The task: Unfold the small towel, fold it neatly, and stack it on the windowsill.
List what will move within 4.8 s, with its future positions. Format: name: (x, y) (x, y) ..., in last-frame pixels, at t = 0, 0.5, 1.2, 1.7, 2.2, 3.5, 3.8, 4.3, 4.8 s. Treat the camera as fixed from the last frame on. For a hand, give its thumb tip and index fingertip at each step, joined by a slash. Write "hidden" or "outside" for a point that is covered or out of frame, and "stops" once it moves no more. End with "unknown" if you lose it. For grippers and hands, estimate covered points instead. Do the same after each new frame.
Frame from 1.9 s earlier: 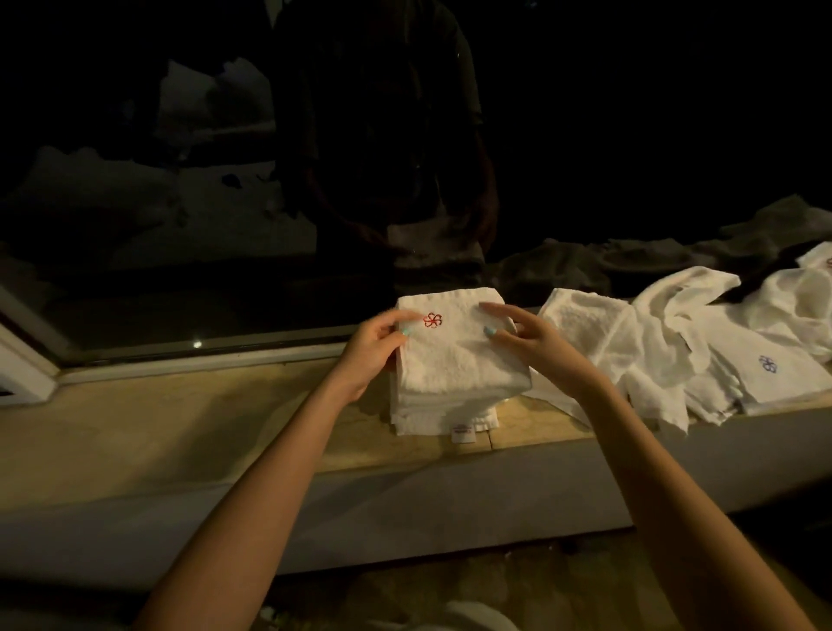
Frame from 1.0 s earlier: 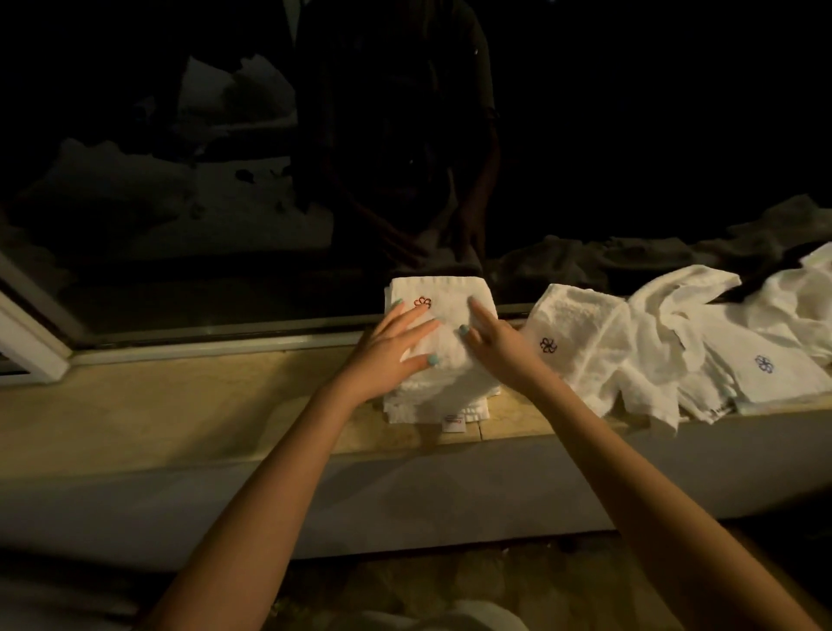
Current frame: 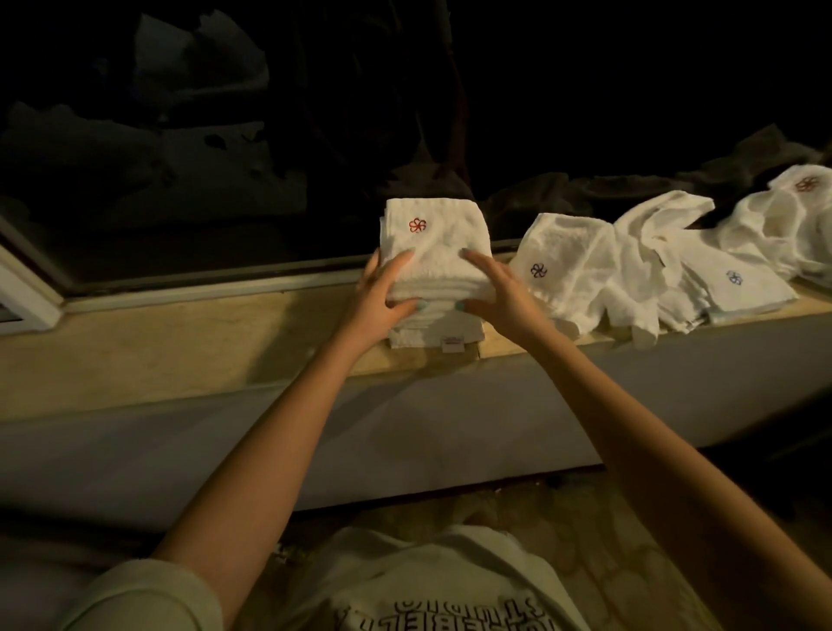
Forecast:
stack of folded white towels: (435, 299) (443, 294) (450, 295) (451, 288) (436, 295) (451, 305) stops
left hand: (416, 306)/(411, 253) (415, 307)/(392, 250) (402, 274)/(412, 285) (396, 250)/(418, 272) (376, 272)/(404, 277) (382, 275)/(414, 285) (416, 273)/(411, 289) (416, 266)/(396, 280) (416, 274)/(397, 280)
right hand: (461, 303)/(464, 252) (460, 304)/(467, 243) (470, 255)/(471, 260) (469, 237)/(468, 255) (450, 243)/(458, 246) (453, 253)/(463, 243) (456, 250)/(473, 244) (474, 246)/(471, 274) (466, 236)/(466, 275)

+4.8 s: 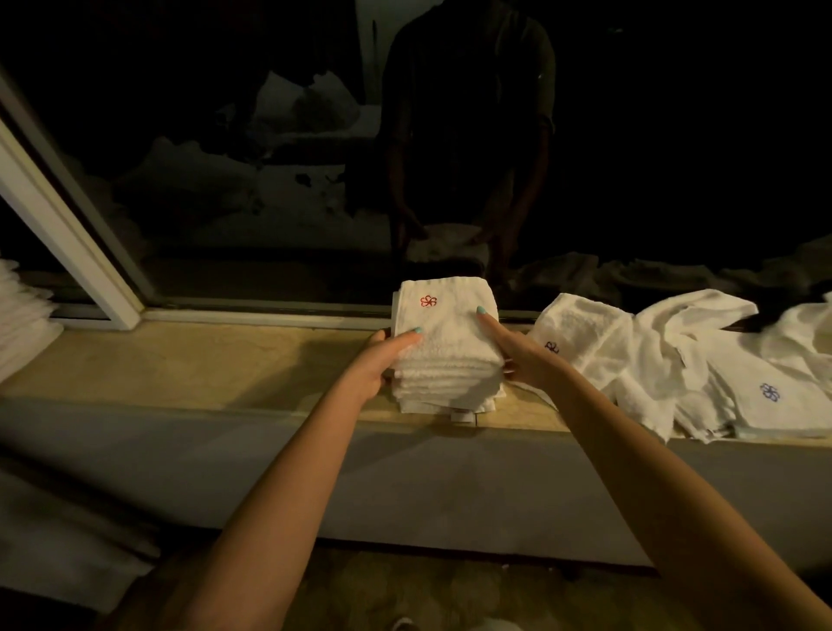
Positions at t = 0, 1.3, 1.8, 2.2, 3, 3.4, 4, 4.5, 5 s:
folded white towel with red flower: (447, 319) (453, 317) (437, 318) (442, 302) stops
stack of folded white towels: (447, 377) (452, 375) (434, 377) (435, 366) stops
white towel with dark purple flower: (586, 340) (586, 340) (586, 340) (586, 340) (586, 340) (572, 351) (589, 331) (687, 272) (829, 221)
left hand: (424, 335)/(410, 337) (424, 335)/(406, 329) (413, 335)/(381, 329) (424, 322)/(385, 290) (440, 296)/(439, 282) (574, 297)/(572, 278) (610, 272)/(608, 272) (767, 165)/(772, 164) outside
right hand: (474, 309)/(475, 343) (480, 312)/(490, 339) (466, 319)/(469, 345) (440, 316)/(465, 287) (476, 305)/(484, 293) (624, 303)/(625, 297) (624, 296)/(612, 272) (756, 182)/(728, 191) outside

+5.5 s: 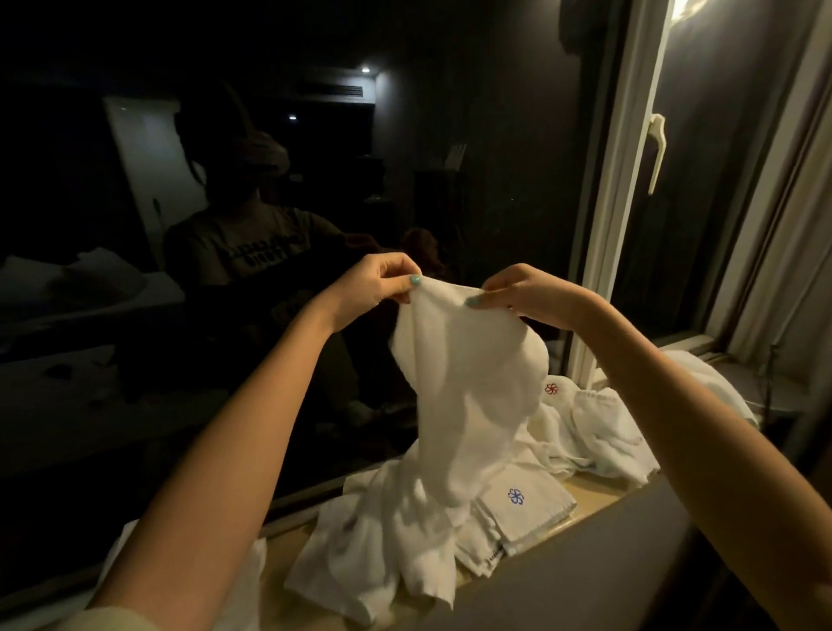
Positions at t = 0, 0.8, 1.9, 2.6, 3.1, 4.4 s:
white towel with dark purple flower: (471, 384) (456, 390) (445, 360) (479, 380) (459, 373) (472, 460)
left hand: (421, 279)/(425, 286) (453, 312)/(435, 309) (409, 273)/(402, 262) (469, 288)/(467, 294) (423, 284)/(416, 292) (407, 384)/(404, 382)
right hand: (471, 302)/(469, 307) (468, 306)/(466, 315) (468, 270)/(476, 262) (481, 286)/(468, 287) (493, 371)/(488, 360) (554, 430)/(545, 427)

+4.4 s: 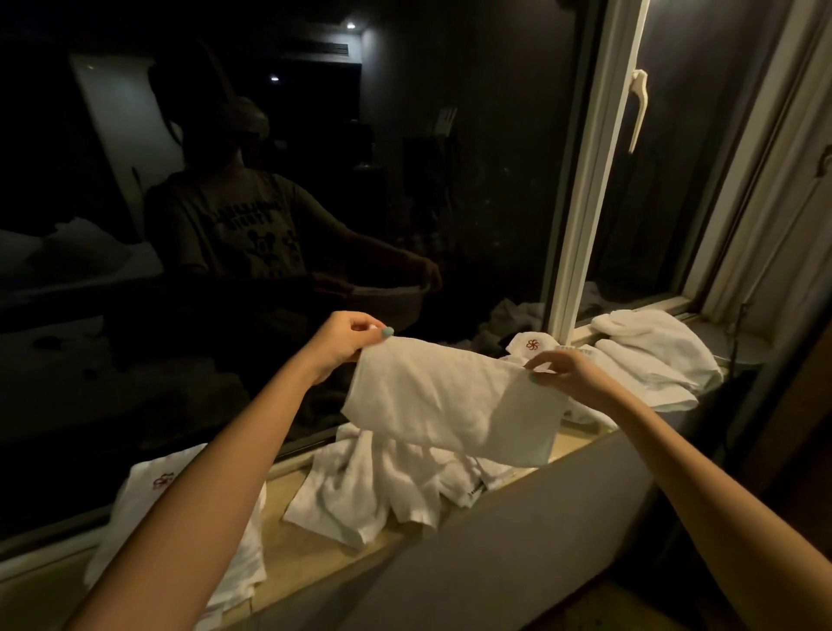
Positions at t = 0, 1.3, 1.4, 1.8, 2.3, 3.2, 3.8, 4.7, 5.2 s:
white towel with dark purple flower: (455, 401) (547, 359) (546, 358) (572, 363) (556, 351) (536, 355) (497, 405) (516, 413) (513, 411)
left hand: (394, 333)/(391, 333) (424, 331)/(428, 328) (427, 338)/(427, 335) (527, 334)/(527, 328) (525, 321)/(501, 320) (489, 317)/(489, 309) (458, 392)/(460, 384) (482, 419)/(467, 406) (471, 414)/(456, 399)
right hand: (531, 376)/(523, 373) (595, 303)/(594, 310) (605, 314)/(591, 315) (560, 282)/(555, 285) (574, 311)/(568, 314) (553, 310)/(550, 310) (519, 384)/(507, 382) (544, 414)/(539, 394) (547, 421)/(541, 401)

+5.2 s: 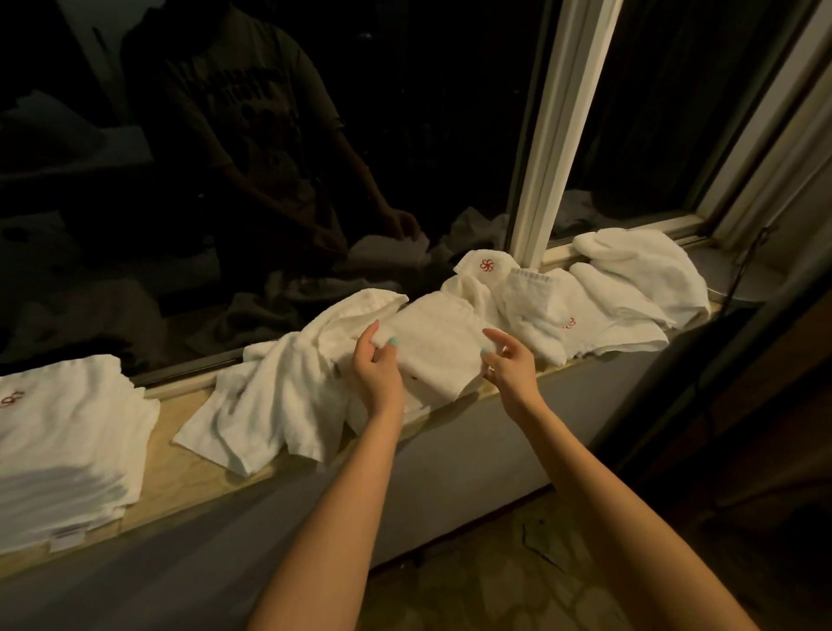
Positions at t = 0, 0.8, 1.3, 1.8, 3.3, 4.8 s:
white towel with dark purple flower: (437, 345) (437, 350) (446, 353) (427, 332) (435, 380) (435, 380)
small white towel with red flower: (322, 368) (322, 368) (322, 368) (322, 368) (263, 332) (317, 451)
left hand: (391, 344)/(378, 326) (395, 340)/(376, 335) (411, 347)/(408, 324) (388, 343)/(385, 314) (233, 236)/(232, 242) (345, 233)/(335, 229)
right hand: (482, 356)/(481, 334) (474, 355)/(471, 338) (488, 354)/(479, 337) (447, 334)/(444, 301) (306, 251)/(315, 261) (447, 255)/(447, 256)

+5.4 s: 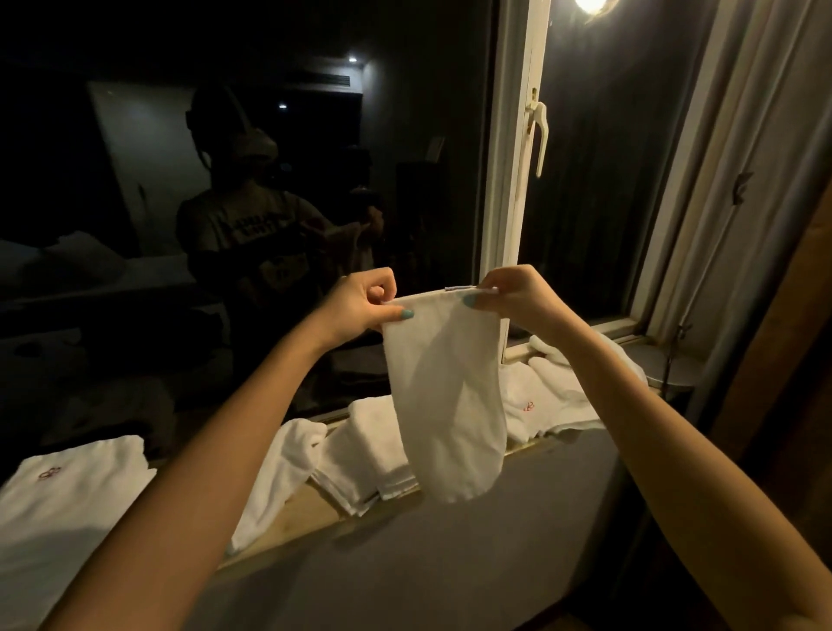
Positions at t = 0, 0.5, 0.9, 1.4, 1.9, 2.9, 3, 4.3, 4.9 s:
small white towel with red flower: (446, 388) (421, 379) (460, 371) (451, 372) (435, 399) (423, 403) (424, 396) (377, 409) (384, 410)
left hand: (411, 310)/(388, 307) (428, 281)/(421, 278) (441, 329)/(437, 321) (368, 387)/(366, 394) (385, 410)/(389, 398) (356, 410)/(345, 395) (379, 377)/(373, 371) (343, 388)/(347, 402) (349, 400)/(339, 408)
right hand: (467, 295)/(472, 297) (444, 309)/(442, 304) (450, 289)/(453, 298) (506, 315)/(501, 326) (495, 371)/(480, 362) (473, 393)/(468, 364) (475, 390)/(467, 361) (368, 398)/(357, 371) (396, 374)/(396, 377)

